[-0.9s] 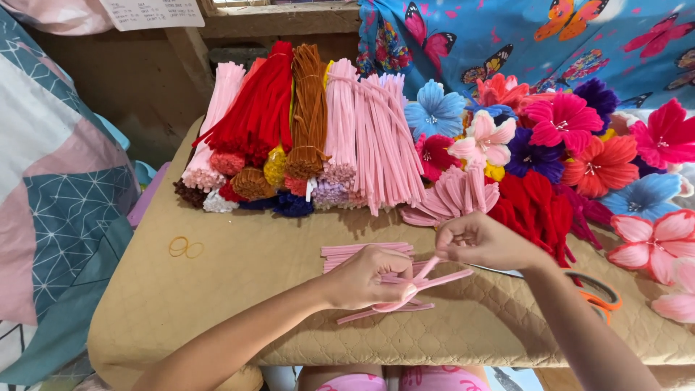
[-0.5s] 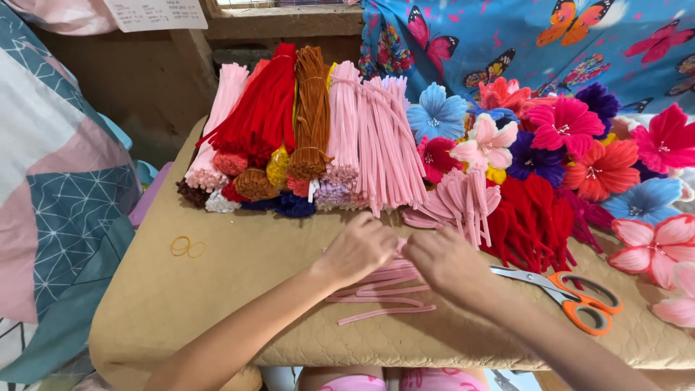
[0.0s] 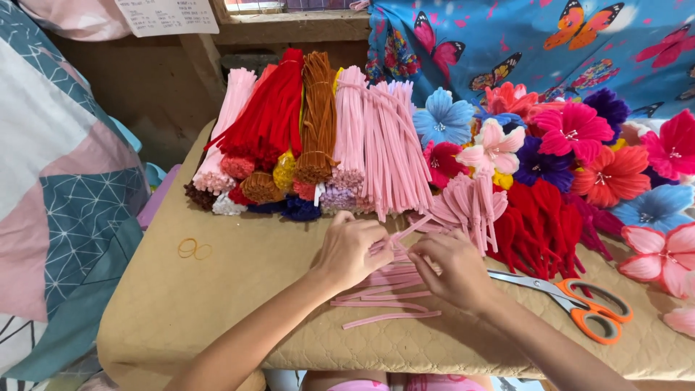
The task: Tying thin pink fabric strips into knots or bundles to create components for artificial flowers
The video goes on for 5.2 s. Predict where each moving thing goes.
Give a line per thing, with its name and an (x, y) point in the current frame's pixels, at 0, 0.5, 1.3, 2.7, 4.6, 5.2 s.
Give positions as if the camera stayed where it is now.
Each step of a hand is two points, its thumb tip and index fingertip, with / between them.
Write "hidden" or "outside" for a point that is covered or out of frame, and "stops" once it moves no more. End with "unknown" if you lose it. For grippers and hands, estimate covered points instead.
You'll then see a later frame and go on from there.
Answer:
pink pipe-cleaner petal bundle: (395, 243) (415, 263) (399, 260) (411, 194) (471, 191) (471, 191)
left hand: (388, 246)/(379, 253) (412, 271)/(394, 273) (398, 263)/(384, 262) (413, 183)/(402, 188) (357, 160)/(371, 175) (356, 160)/(370, 176)
right hand: (412, 261)/(411, 257) (416, 261)/(415, 267) (409, 255)/(403, 251) (416, 217)/(415, 216) unknown

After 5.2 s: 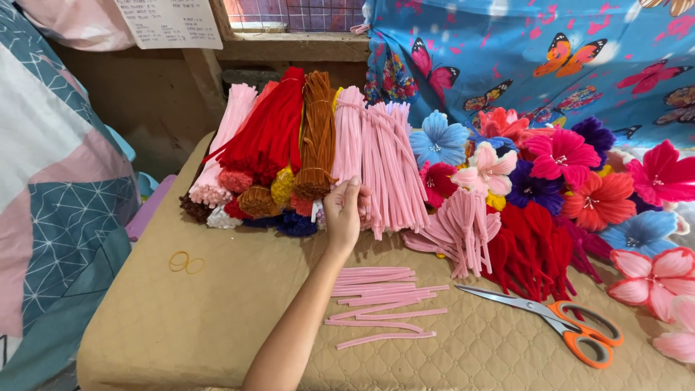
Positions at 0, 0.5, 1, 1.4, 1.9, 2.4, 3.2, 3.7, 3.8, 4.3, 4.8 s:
long pink pipe cleaner: hidden hidden hidden hidden (387, 156) (396, 190) (388, 193) (403, 192) (408, 187) (430, 190) (418, 265)
left hand: (357, 178)/(371, 193) (356, 176)/(371, 190) (360, 174)/(373, 190) (360, 175)/(373, 190) (360, 176)/(371, 188) (371, 183)/(383, 174) (337, 174)/(345, 163) (335, 173)/(341, 160) (332, 172)/(341, 160) (351, 178)/(363, 172) (412, 206)/(423, 210)

